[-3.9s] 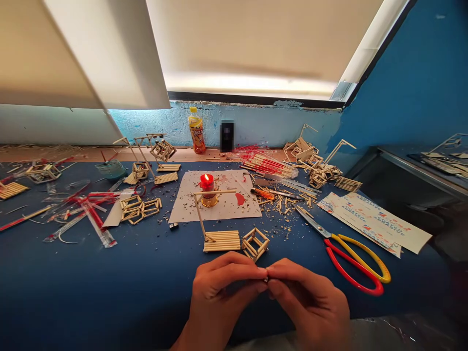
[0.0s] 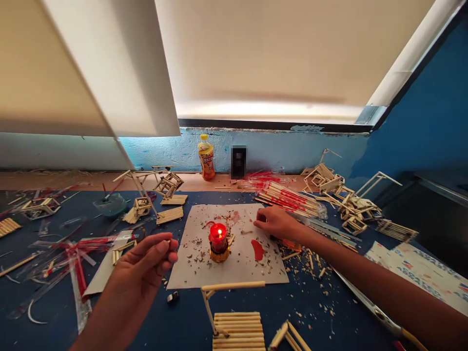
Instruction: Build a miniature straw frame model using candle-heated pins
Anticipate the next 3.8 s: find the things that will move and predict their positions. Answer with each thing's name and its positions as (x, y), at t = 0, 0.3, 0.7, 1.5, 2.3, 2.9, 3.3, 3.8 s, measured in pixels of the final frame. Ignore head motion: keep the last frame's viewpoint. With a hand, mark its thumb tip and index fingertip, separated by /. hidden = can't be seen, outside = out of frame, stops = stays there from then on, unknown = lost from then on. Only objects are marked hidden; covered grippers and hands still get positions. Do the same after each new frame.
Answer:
small round metal magnet: hidden (180, 245) (179, 254) hidden hidden outside outside hidden
translucent hot glue stick: hidden hidden hidden (236, 224) outside outside outside hidden
left hand: (172, 243)/(166, 235) (184, 251)/(177, 239) (180, 256)/(172, 248) (196, 213)/(194, 207) outside outside/(289, 320) outside/(292, 324) unknown
right hand: (255, 223)/(258, 221) (251, 220)/(254, 218) (252, 214)/(249, 212) (203, 227)/(195, 227) outside outside outside unknown

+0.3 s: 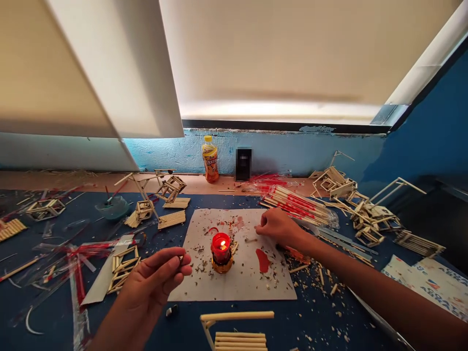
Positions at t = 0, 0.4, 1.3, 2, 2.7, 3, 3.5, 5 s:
small round metal magnet: (181, 257) (180, 266) hidden hidden outside outside hidden hidden
translucent hot glue stick: hidden hidden (242, 250) hidden outside outside hidden (251, 252)
left hand: (184, 264)/(178, 252) (181, 269)/(172, 260) (197, 230)/(195, 222) unknown
right hand: (256, 227)/(259, 225) (258, 223)/(254, 221) (203, 251)/(194, 253) outside outside outside unknown

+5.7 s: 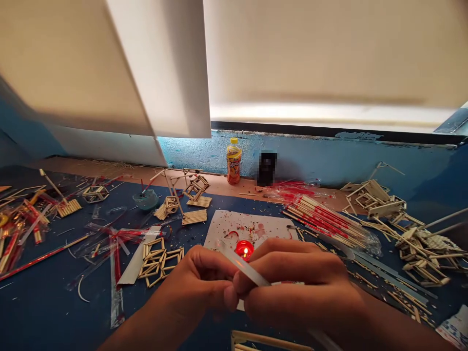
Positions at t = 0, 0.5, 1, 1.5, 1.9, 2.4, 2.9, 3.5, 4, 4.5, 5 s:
small round metal magnet: hidden hidden (214, 243) (218, 241) (219, 241) (219, 239) (217, 236) (211, 229) (224, 228) (277, 240) (275, 241)
translucent hot glue stick: (278, 294) (262, 281) (307, 235) (293, 233) (293, 234) (300, 246) (301, 257) (302, 255) (333, 249) (347, 244) (341, 246)
left hand: (247, 296)/(248, 293) (233, 275)/(231, 274) (215, 245)/(212, 242) (219, 238)/(218, 242) (220, 238)/(217, 238) (220, 238)/(216, 237) (218, 237)/(215, 232) (213, 230)/(210, 225) (227, 230)/(222, 226) (283, 242)/(275, 238) (279, 246)/(273, 240)
right hand: (252, 323)/(244, 325) (246, 311)/(224, 307) (260, 236)/(265, 238) (260, 246)/(263, 248) (264, 246)/(264, 250) (269, 253)/(268, 257) (272, 257)/(269, 258) (271, 257)/(269, 258) (299, 247)/(294, 233) (326, 240)/(323, 243) (312, 241)/(310, 242)

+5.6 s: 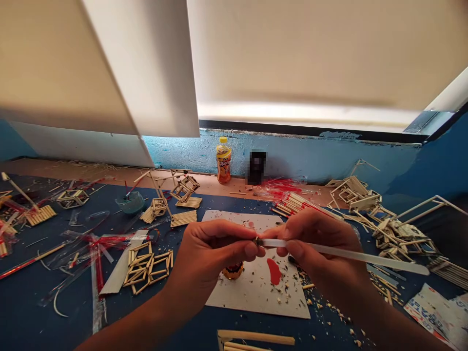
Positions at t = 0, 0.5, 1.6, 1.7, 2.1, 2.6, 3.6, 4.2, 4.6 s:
small round metal magnet: (258, 241) (257, 240) (241, 252) (241, 252) (239, 255) (223, 251) (213, 253) (210, 253) (207, 256)
translucent hot glue stick: (340, 253) (352, 275) (335, 293) (335, 295) (333, 291) (324, 261) (287, 251) (289, 248) (296, 245)
left hand: (262, 245)/(253, 236) (264, 241)/(257, 233) (246, 255)/(241, 248) (245, 258)/(240, 250) (244, 258)/(240, 250) (226, 255)/(225, 249) (218, 255)/(214, 251) (212, 254)/(208, 250) (208, 254)/(205, 250)
right hand: (279, 244)/(286, 242) (282, 250)/(284, 250) (267, 261)/(265, 262) (266, 260)/(265, 263) (267, 261)/(265, 263) (264, 248)/(265, 252) (249, 249)/(247, 251) (255, 255)/(252, 255) (255, 248)/(255, 250)

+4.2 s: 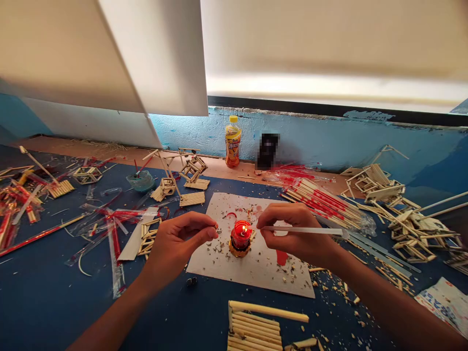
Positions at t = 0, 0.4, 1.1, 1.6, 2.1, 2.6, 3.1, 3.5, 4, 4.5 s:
small round metal magnet: (217, 230) (216, 232) (289, 221) (285, 223) (282, 222) (279, 221) (275, 218) (272, 217) stops
translucent hot glue stick: (300, 230) (310, 228) (441, 260) (416, 256) (424, 267) (416, 289) (391, 299) (368, 312) (368, 315) (371, 310)
left hand: (220, 231)/(215, 227) (217, 231)/(213, 227) (297, 225)/(285, 220) (291, 233)/(277, 220) (286, 227)/(277, 216) (282, 227)/(276, 216) (279, 224)/(275, 215) (273, 221)/(273, 213) (271, 219)/(270, 212) (275, 223)/(273, 212)
right hand: (263, 235)/(260, 235) (264, 228)/(264, 230) (354, 251)/(358, 237) (331, 247)/(338, 234) (310, 235)/(322, 233) (314, 236)/(314, 247) (311, 250)/(308, 248) (314, 257)/(296, 249) (324, 260)/(290, 263) (315, 250)/(298, 244)

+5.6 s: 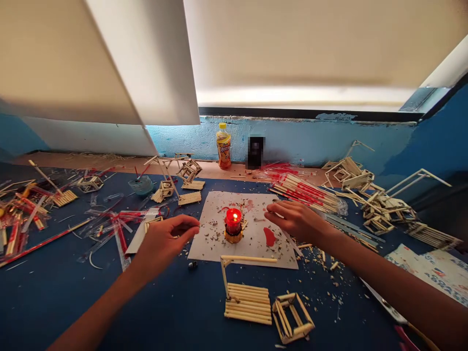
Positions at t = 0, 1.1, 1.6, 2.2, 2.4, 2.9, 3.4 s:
left hand: (205, 231)/(199, 226) (261, 267)/(259, 262) (261, 263)/(257, 259) (265, 264)/(259, 261) (264, 265)/(257, 259) (258, 259)/(255, 253) (258, 257)/(255, 251)
right hand: (273, 215)/(269, 219) (275, 267)/(271, 269) (275, 266)/(270, 268) (277, 268)/(270, 273) (276, 266)/(269, 270) (269, 273)/(261, 272) (270, 274)/(260, 277)

